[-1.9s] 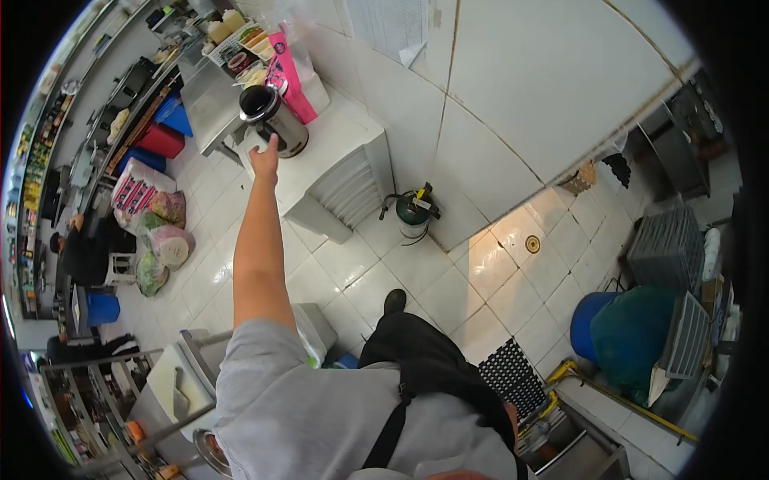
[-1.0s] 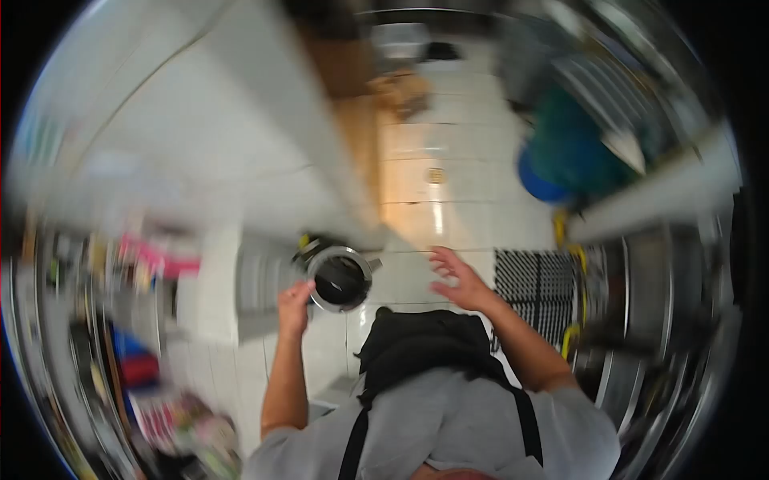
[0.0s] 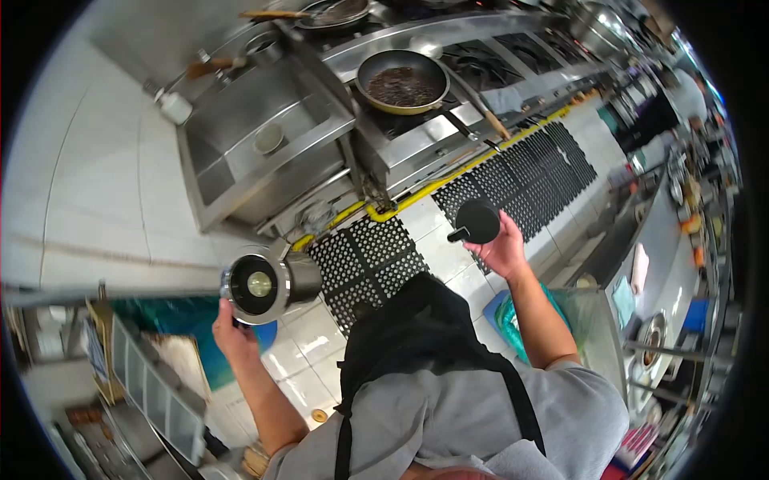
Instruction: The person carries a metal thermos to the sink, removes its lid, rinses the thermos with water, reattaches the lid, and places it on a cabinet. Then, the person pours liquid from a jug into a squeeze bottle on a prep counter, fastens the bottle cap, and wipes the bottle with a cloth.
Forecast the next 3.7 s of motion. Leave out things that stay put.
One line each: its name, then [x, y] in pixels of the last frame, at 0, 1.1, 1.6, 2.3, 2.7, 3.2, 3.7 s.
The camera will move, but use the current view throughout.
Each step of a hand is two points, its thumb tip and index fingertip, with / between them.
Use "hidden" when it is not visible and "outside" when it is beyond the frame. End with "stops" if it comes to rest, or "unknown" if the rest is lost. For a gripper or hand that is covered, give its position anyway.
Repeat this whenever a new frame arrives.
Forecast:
steel thermos jug: [272, 284] [227, 116] [270, 142] [268, 151] stops
black thermos lid: [477, 222] [499, 95] stops
black wok with yellow exterior: [402, 82] [402, 82] [402, 82] [399, 82] [397, 80] [390, 52] [299, 79]
left hand: [222, 297]/[231, 293] [194, 119]/[201, 126] [259, 136]/[261, 146] [235, 147]/[226, 152] [141, 204]/[136, 203] [38, 252]/[31, 251] [34, 204]/[29, 193]
right hand: [501, 207]/[474, 202] [500, 105]/[506, 108] [501, 146]/[508, 149] [444, 125]/[455, 128] [423, 126]/[429, 126] [440, 104]/[445, 103] [342, 132]/[346, 126]

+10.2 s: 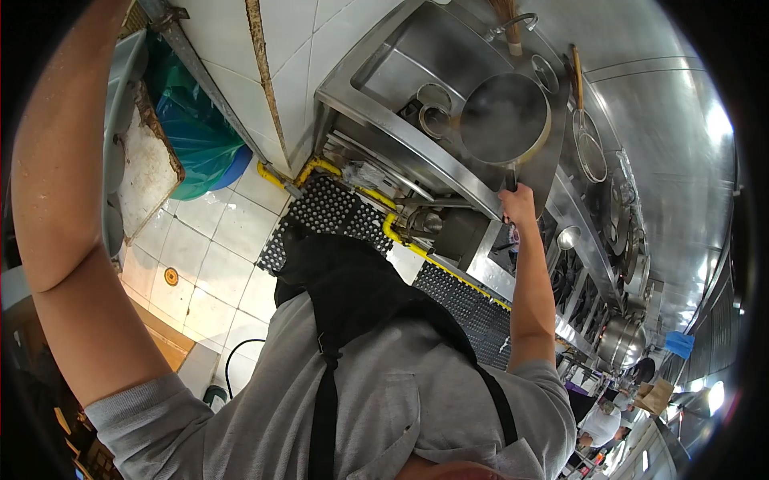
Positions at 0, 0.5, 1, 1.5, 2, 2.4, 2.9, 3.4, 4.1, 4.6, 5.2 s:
steel thermos jug: [434, 121] [434, 121] [434, 121] [434, 121] [434, 121] [434, 121] [434, 121] [434, 121] [434, 121] [431, 122] [414, 120]
black thermos lid: hidden hidden hidden [546, 313] [546, 313] [546, 313] [546, 313] [546, 313] [553, 328] [571, 264] [522, 207]
black wok with yellow exterior: hidden hidden [546, 126] [582, 255] [546, 246] [552, 243] stops

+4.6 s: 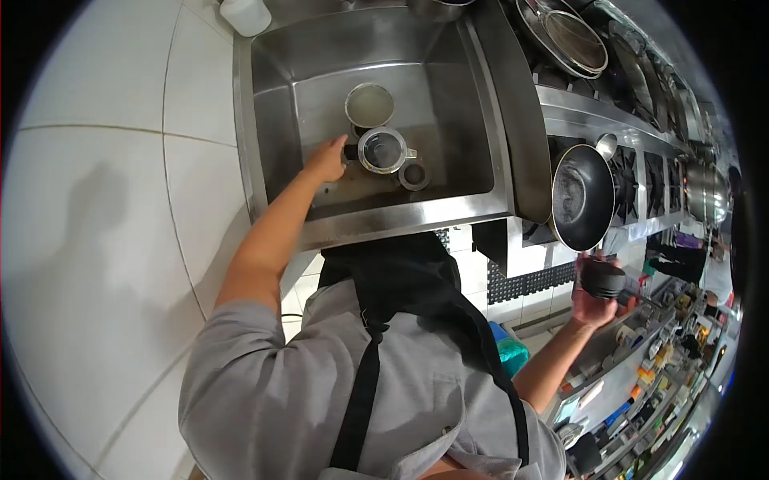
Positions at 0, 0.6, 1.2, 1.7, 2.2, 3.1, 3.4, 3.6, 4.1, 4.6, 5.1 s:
steel thermos jug: [380, 151] [364, 164] [330, 163] [363, 139] [375, 113] [383, 114] [389, 114] [383, 112] [376, 110] [351, 116] [339, 85]
black thermos lid: [601, 278] [517, 244] [473, 148] [433, 103] [386, 88] [389, 95] [397, 93] [378, 84] [380, 84] [346, 83] [331, 44]
left hand: [344, 162]/[344, 136] [380, 167]/[365, 150] [366, 154]/[349, 147] [354, 157]/[346, 148] [378, 134]/[364, 124] [384, 134]/[365, 124] [383, 133]/[365, 125] [380, 131]/[364, 121] [374, 123]/[355, 119] [344, 115]/[333, 121] [324, 70]/[313, 81]
right hand: [614, 300]/[615, 255] [553, 235]/[520, 223] [505, 126]/[456, 119] [461, 94]/[426, 75] [372, 89]/[394, 66] [411, 122]/[374, 74] [386, 82]/[426, 69] [384, 94]/[391, 58] [388, 111]/[362, 64] [353, 13]/[365, 20] outside/[324, 6]

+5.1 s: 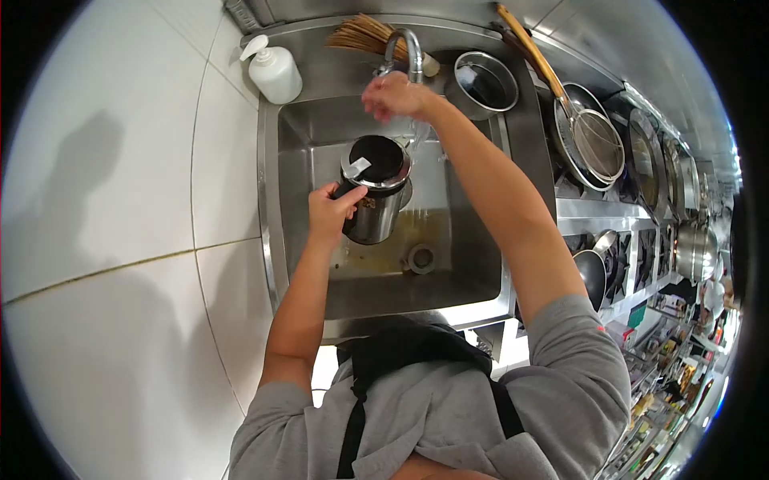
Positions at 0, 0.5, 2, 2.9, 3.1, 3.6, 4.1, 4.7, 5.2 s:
steel thermos jug: [374, 196] [405, 181] [440, 238] [479, 266] [481, 269] [480, 278] [460, 343] [384, 479] outside
black thermos lid: [375, 158] [426, 138] [422, 200] [447, 205] [450, 208] [496, 270] [514, 361] outside outside
left hand: [364, 187]/[351, 196] [404, 150]/[393, 161] [458, 251]/[455, 240] [389, 95]/[370, 69] [383, 109]/[382, 75] [357, 211]/[347, 186] [365, 395]/[358, 386] [392, 476]/[386, 473] outside
right hand: [368, 92]/[367, 98] [425, 113]/[416, 115] [436, 201]/[442, 216] [481, 197]/[489, 223] [486, 201]/[492, 228] [560, 274]/[531, 292] [563, 331]/[541, 344] [377, 479]/outside outside

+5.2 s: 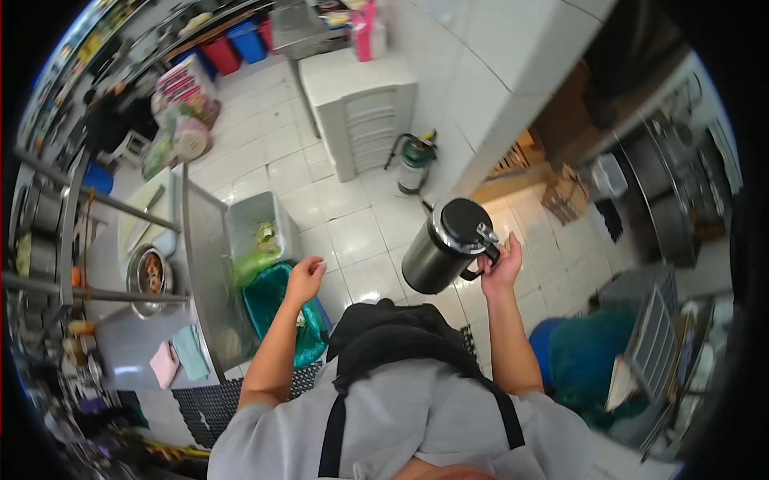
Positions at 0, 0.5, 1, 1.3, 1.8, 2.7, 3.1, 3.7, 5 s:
steel thermos jug: [443, 250] [356, 84] [327, 51] stops
black thermos lid: [466, 221] [352, 46] [322, 24] stops
left hand: [327, 267]/[324, 262] [306, 356]/[308, 360] [375, 344]/[378, 345] [376, 324]/[378, 327] [430, 354]/[432, 353] [468, 393]/[466, 393] [496, 408]/[494, 405] outside outside
right hand: [513, 232]/[492, 252] [385, 62]/[383, 66] [336, 37]/[333, 43] [335, 87]/[341, 85] [402, 181]/[408, 177] [360, 273]/[363, 264] [348, 375]/[346, 369] [401, 472]/[399, 473] [472, 378]/[477, 370]

